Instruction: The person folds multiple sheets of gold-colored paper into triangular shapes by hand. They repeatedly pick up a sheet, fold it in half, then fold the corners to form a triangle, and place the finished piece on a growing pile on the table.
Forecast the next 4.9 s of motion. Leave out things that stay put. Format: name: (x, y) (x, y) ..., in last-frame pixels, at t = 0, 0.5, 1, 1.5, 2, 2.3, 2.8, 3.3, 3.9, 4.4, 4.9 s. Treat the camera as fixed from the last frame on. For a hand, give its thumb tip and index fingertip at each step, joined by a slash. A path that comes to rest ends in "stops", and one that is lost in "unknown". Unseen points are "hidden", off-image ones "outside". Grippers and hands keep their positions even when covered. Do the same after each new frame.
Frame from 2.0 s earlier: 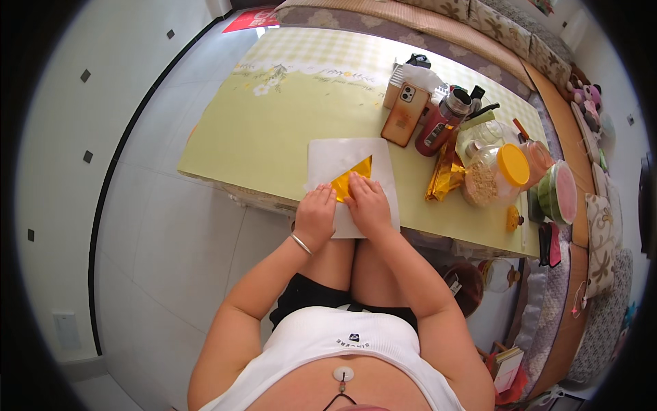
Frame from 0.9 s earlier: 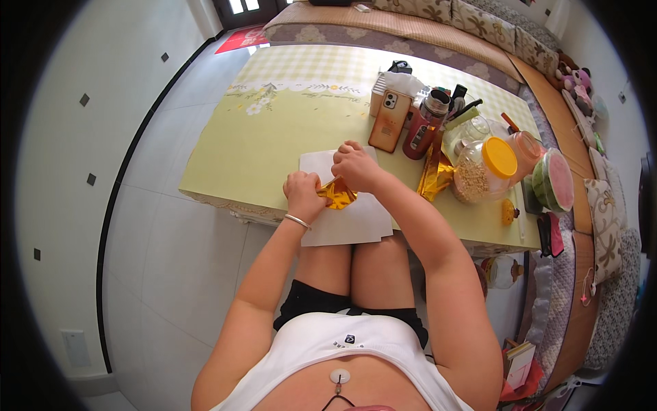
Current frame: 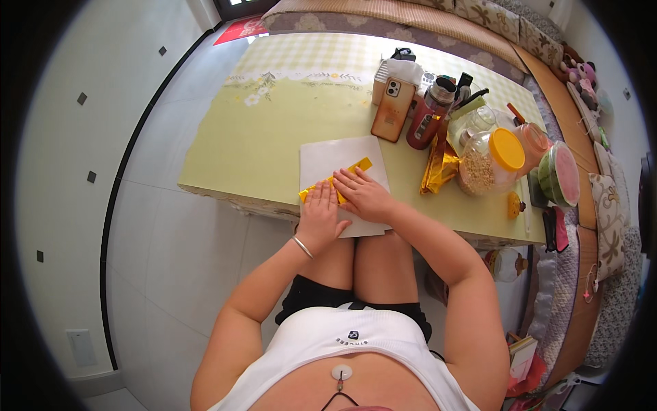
folded gold foil paper triangle: (337, 185) (337, 185) (335, 193) (324, 192) (324, 192) (324, 192) (324, 192) (360, 175) (359, 176) (362, 186) (356, 188)
left hand: (347, 221)/(331, 187) (334, 214)/(310, 186) (310, 196)/(303, 187) (377, 183)/(381, 161) (426, 195)/(436, 168) (422, 199)/(433, 174) (415, 198)/(421, 175) (342, 168)/(339, 163) (346, 176)/(340, 167) (347, 183)/(349, 164) (339, 188)/(346, 177)
right hand: (343, 202)/(337, 177) (353, 181)/(359, 159) (358, 177)/(359, 169) (446, 182)/(446, 165) (441, 175)/(443, 160) (430, 155)/(448, 140) (430, 158)/(435, 141) (426, 159)/(431, 138) (424, 160)/(423, 149) (380, 172)/(372, 159) (365, 187)/(361, 172)

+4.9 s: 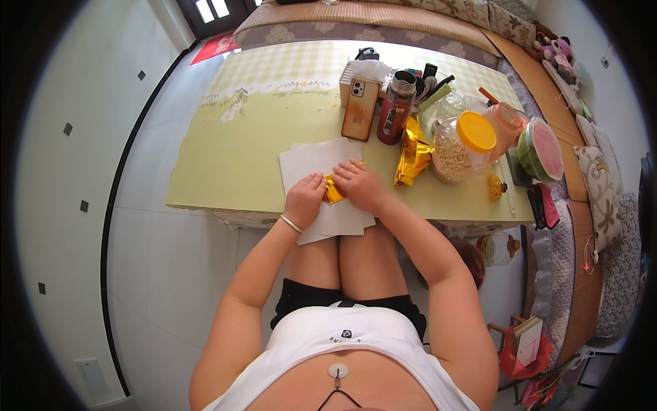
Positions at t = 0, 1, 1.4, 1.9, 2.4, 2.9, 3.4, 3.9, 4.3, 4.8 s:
folded gold foil paper triangle: (332, 189) (324, 197) (322, 197) (321, 199) (317, 201) (313, 197) (316, 208) (320, 203) (324, 208) (326, 212)
left hand: (317, 191)/(323, 179) (293, 191)/(292, 187) (282, 190)/(287, 177) (284, 192)/(285, 184) (278, 193)/(285, 184) (277, 192)/(272, 184) (279, 201)/(276, 194) (281, 212)/(278, 209) (294, 233)/(295, 233) (296, 239)/(296, 240)
right hand: (342, 187)/(337, 174) (352, 184)/(351, 180) (365, 190)/(353, 179) (358, 191)/(352, 177) (356, 186)/(350, 179) (355, 193)/(351, 187) (357, 200)/(352, 194) (359, 192)/(363, 174) (365, 189)/(357, 186) (366, 198)/(359, 195)

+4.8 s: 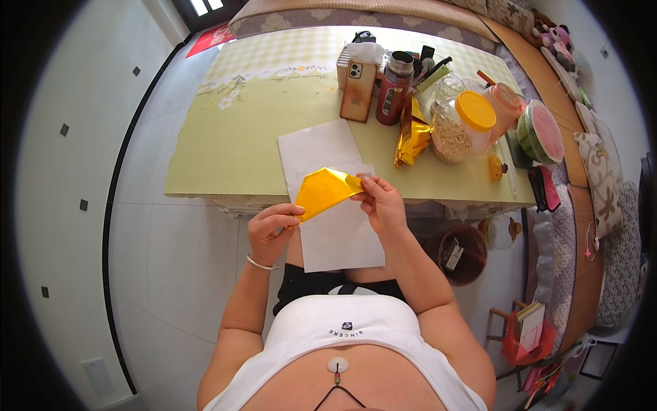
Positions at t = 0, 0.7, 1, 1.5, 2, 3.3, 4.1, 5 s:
folded gold foil paper triangle: (326, 191) (319, 200) (323, 206) (324, 202) (327, 207) (407, 124) (423, 114) (408, 115)
left hand: (296, 221)/(297, 221) (277, 202)/(278, 194) (272, 192)/(271, 192) (287, 196)/(280, 188) (287, 196)/(286, 192) (381, 138)/(383, 132) (404, 154)/(404, 154) (397, 175)/(401, 159)
right hand: (366, 178)/(358, 175) (365, 197)/(358, 192) (362, 199)/(356, 202) (362, 204)/(358, 201) (367, 196)/(362, 198) (390, 161)/(403, 141) (401, 128)/(401, 119) (386, 133)/(398, 115)

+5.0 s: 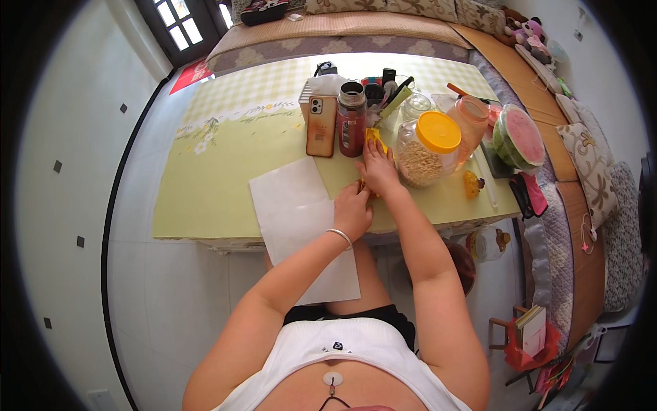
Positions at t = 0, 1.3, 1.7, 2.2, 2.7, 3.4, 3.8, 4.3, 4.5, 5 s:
folded gold foil paper triangle: (374, 144) (375, 162) stops
gold foil sheet with white back: (323, 267) (317, 251) (313, 243) (311, 213) (314, 214) (313, 215) (314, 215) (312, 215) (314, 206) (312, 202)
left hand: (368, 206)/(370, 189) (269, 249)/(274, 236) (265, 242)/(277, 225) (275, 247)/(276, 235) (278, 232)/(272, 237) (276, 227)/(273, 216) (286, 233)/(298, 223) (282, 216)/(274, 190) (308, 234)/(297, 203) (288, 228)/(279, 206)
right hand: (356, 163)/(367, 143) (360, 245)/(342, 236) (353, 248)/(343, 244) (340, 215)/(338, 213) (343, 214)/(351, 218) (344, 217)/(349, 208) (318, 255)/(316, 221) (321, 220)/(318, 214) (316, 214)/(309, 214) (326, 206)/(321, 205)

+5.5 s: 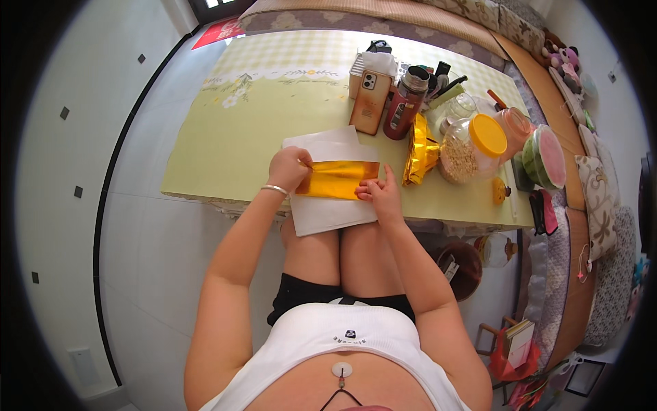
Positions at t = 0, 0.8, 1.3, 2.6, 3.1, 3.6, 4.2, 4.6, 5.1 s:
gold foil sheet with white back: (338, 180) (335, 187) (332, 196) (331, 191) (328, 189) (331, 193) (332, 179) (328, 185) (319, 190)
left hand: (308, 171)/(306, 163) (303, 171)/(303, 173) (302, 186)/(294, 188) (302, 188)/(294, 187) (301, 189)/(294, 183) (317, 223)/(302, 183) (337, 196)/(336, 193) (304, 185)/(308, 184) (325, 228)/(325, 216)
right hand: (369, 179)/(371, 169) (370, 178)/(369, 183) (365, 195)/(369, 201) (363, 186)/(370, 191) (333, 207)/(332, 183) (355, 213)/(361, 186) (362, 197)/(360, 194) (371, 209)/(361, 195) (355, 218)/(346, 196)

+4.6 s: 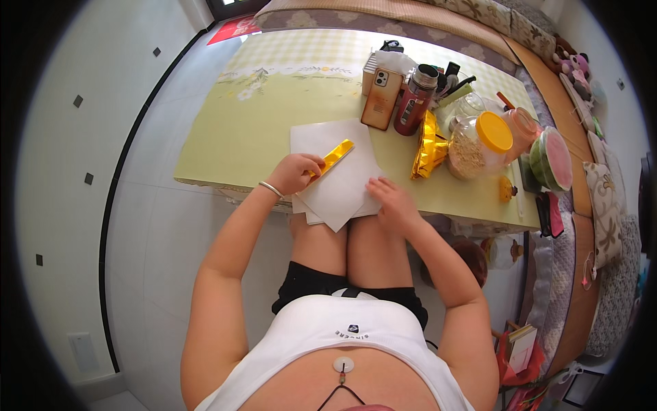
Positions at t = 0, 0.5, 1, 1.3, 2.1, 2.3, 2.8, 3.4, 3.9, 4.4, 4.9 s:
gold foil sheet with white back: (339, 177) (330, 181) (333, 185) (333, 180) (336, 173) (339, 172) (341, 172) (339, 171) (336, 172) (325, 168) (327, 165)
left hand: (315, 175)/(319, 174) (334, 219)/(335, 206) (312, 205)/(311, 202) (313, 201)/(310, 198) (309, 167)/(304, 161) (333, 183)/(330, 160) (347, 207)/(336, 169) (345, 213)/(340, 173) (321, 192)/(322, 182) (338, 188)/(334, 188) (334, 179)/(328, 184)
right hand: (380, 201)/(370, 187) (364, 210)/(356, 188) (359, 203)/(361, 201) (357, 193)/(361, 188) (354, 161)/(363, 161) (352, 162)/(361, 161) (361, 159)/(369, 159) (327, 192)/(339, 160) (363, 191)/(364, 170) (351, 186)/(352, 181) (339, 205)/(340, 176)

